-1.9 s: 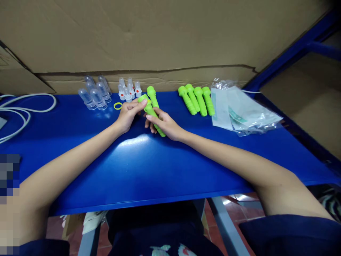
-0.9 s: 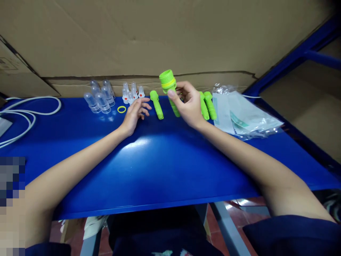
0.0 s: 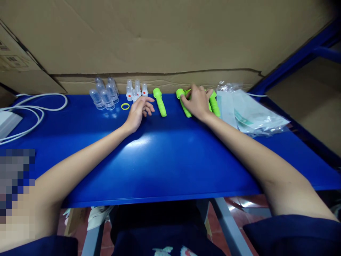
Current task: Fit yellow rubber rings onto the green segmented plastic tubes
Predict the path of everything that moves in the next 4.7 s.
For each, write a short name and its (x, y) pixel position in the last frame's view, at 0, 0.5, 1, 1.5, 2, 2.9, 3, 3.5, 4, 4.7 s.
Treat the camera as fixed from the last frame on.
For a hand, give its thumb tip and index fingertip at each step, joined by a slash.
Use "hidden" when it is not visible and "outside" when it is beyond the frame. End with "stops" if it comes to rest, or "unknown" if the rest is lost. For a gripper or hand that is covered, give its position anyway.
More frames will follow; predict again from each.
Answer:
green segmented tube with yellow ring: (184, 102) (178, 96) stops
yellow rubber ring: (125, 106) (125, 106) hidden hidden hidden hidden hidden hidden hidden (146, 102)
left hand: (147, 93)/(152, 103) (145, 97)/(145, 98) (137, 108)/(138, 104) (141, 113)/(145, 110) (141, 110)/(138, 111) (140, 107)/(137, 113) (141, 105)/(138, 111) (143, 104)/(141, 109) (143, 105)/(144, 111) (146, 104)/(145, 100)
right hand: (180, 91)/(183, 91) (159, 114)/(153, 105) (161, 111)/(157, 109) (162, 111)/(161, 108) (161, 113)/(164, 107) (160, 113)/(165, 110) (161, 113)/(164, 111) (165, 111)/(165, 111) (166, 111)/(166, 111) (170, 106)/(168, 107)

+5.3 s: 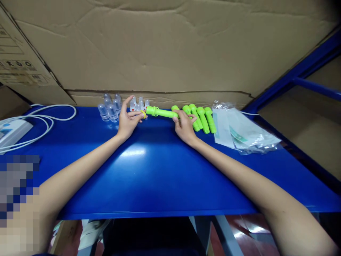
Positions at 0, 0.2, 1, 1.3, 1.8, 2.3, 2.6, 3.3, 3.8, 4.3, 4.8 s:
green segmented tube: (161, 112) (162, 114) (162, 119) (160, 127) (160, 134) (161, 132) (159, 134) (164, 123) (166, 129) (169, 136) (173, 142)
yellow rubber ring: (144, 114) (145, 114) (147, 118) (152, 126) (152, 128) (152, 129) (151, 126) (150, 121) (152, 128) (153, 133) (154, 137)
left hand: (144, 112)/(132, 95) (145, 113)/(126, 93) (151, 121)/(129, 90) (155, 128)/(138, 96) (155, 128)/(140, 96) (154, 135)/(153, 102) (154, 134)/(153, 106) (152, 124)/(146, 102) (156, 130)/(141, 97) (155, 136)/(149, 103) (155, 140)/(153, 109)
right hand: (175, 118)/(170, 113) (174, 118)/(168, 113) (167, 122)/(163, 117) (160, 131)/(157, 119) (156, 139)/(156, 127) (157, 138)/(156, 126) (159, 136)/(152, 127) (161, 127)/(159, 116) (161, 133)/(155, 119) (159, 138)/(150, 127) (156, 134)/(150, 134)

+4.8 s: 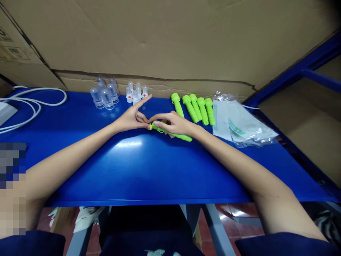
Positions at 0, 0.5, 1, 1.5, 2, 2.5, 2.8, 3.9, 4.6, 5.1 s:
green segmented tube: (170, 132) (170, 133) (166, 137) (150, 128) (152, 115) (144, 121) (143, 121) (138, 124) stops
yellow rubber ring: (151, 127) (150, 124) (154, 118) (156, 112) (159, 110) (161, 108) (161, 109) (158, 113) (157, 112) (161, 109)
left hand: (152, 129)/(151, 97) (152, 127)/(151, 101) (156, 118)/(152, 108) (156, 112)/(155, 112) (160, 121)/(160, 108) (155, 118)/(155, 108) (151, 117)/(154, 110) (153, 119)/(151, 116) (153, 118)/(149, 112) (155, 116)/(153, 113)
right hand: (153, 124)/(147, 124) (154, 120)/(149, 122) (151, 119)/(158, 115) (156, 114)/(157, 111) (157, 112)/(162, 109) (161, 110)/(160, 108) (157, 113)/(161, 112) (153, 119)/(159, 116) (157, 118)/(157, 114) (154, 119)/(162, 113)

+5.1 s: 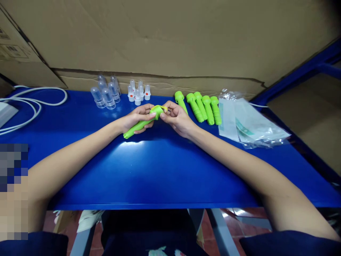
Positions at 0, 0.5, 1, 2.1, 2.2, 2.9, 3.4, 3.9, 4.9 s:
green segmented tube: (142, 124) (145, 125) (146, 125) (145, 121) (146, 121) (147, 121) (161, 120) (163, 124) (165, 124)
yellow rubber ring: (164, 109) (163, 108) (159, 109) (152, 102) (152, 103) (152, 104) (155, 106) (154, 110) (153, 112)
left hand: (158, 116)/(156, 112) (164, 115)/(155, 110) (164, 115)/(154, 109) (156, 104)/(147, 103) (157, 104)/(148, 104) (156, 107)/(145, 106) (152, 107)/(150, 109) (148, 117)/(149, 114) (150, 118)/(150, 118)
right hand: (157, 119)/(165, 113) (159, 112)/(167, 111) (158, 111)/(166, 115) (155, 116)/(153, 104) (154, 117)/(152, 103) (153, 121)/(151, 99) (153, 121)/(154, 98) (156, 123)/(152, 104) (157, 123)/(152, 106)

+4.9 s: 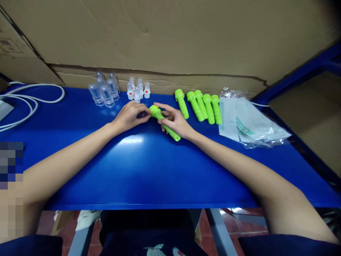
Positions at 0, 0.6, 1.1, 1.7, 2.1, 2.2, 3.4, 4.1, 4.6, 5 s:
left hand: (149, 117)/(149, 116) (146, 110)/(146, 110) (150, 112)/(149, 113) (150, 114)/(148, 115) (150, 114)/(148, 115) (150, 114)/(148, 115) (153, 111)/(149, 108) (155, 114)/(153, 109) (152, 113)/(161, 112) (159, 124)/(163, 114)
right hand: (157, 122)/(151, 104) (155, 119)/(152, 100) (155, 119)/(156, 102) (155, 120)/(158, 106) (155, 120)/(154, 105) (155, 120)/(156, 106) (159, 116)/(160, 107) (154, 118)/(156, 112) (154, 119)/(158, 111) (157, 123)/(156, 114)

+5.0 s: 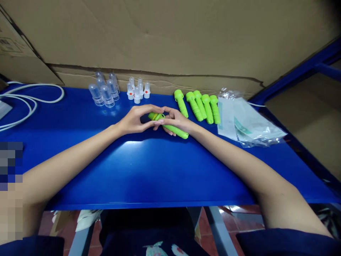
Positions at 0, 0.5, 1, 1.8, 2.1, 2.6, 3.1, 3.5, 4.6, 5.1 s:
yellow rubber ring: (153, 117) (154, 115) (154, 114) (156, 108) (156, 108) (157, 107) (156, 108) (157, 112) (157, 116) (157, 119)
left hand: (159, 123)/(163, 114) (160, 124)/(158, 111) (158, 122)/(159, 111) (153, 110)/(150, 109) (150, 108)/(151, 110) (151, 111)/(152, 114) (150, 110)/(149, 112) (156, 115)/(165, 104) (159, 120)/(160, 114) (159, 121)/(159, 115)
right hand: (157, 122)/(156, 114) (161, 122)/(156, 117) (161, 121)/(156, 117) (157, 116)/(158, 109) (156, 115)/(159, 106) (157, 115)/(162, 103) (157, 117)/(165, 109) (157, 119)/(165, 112) (161, 122)/(163, 116) (162, 123)/(164, 117)

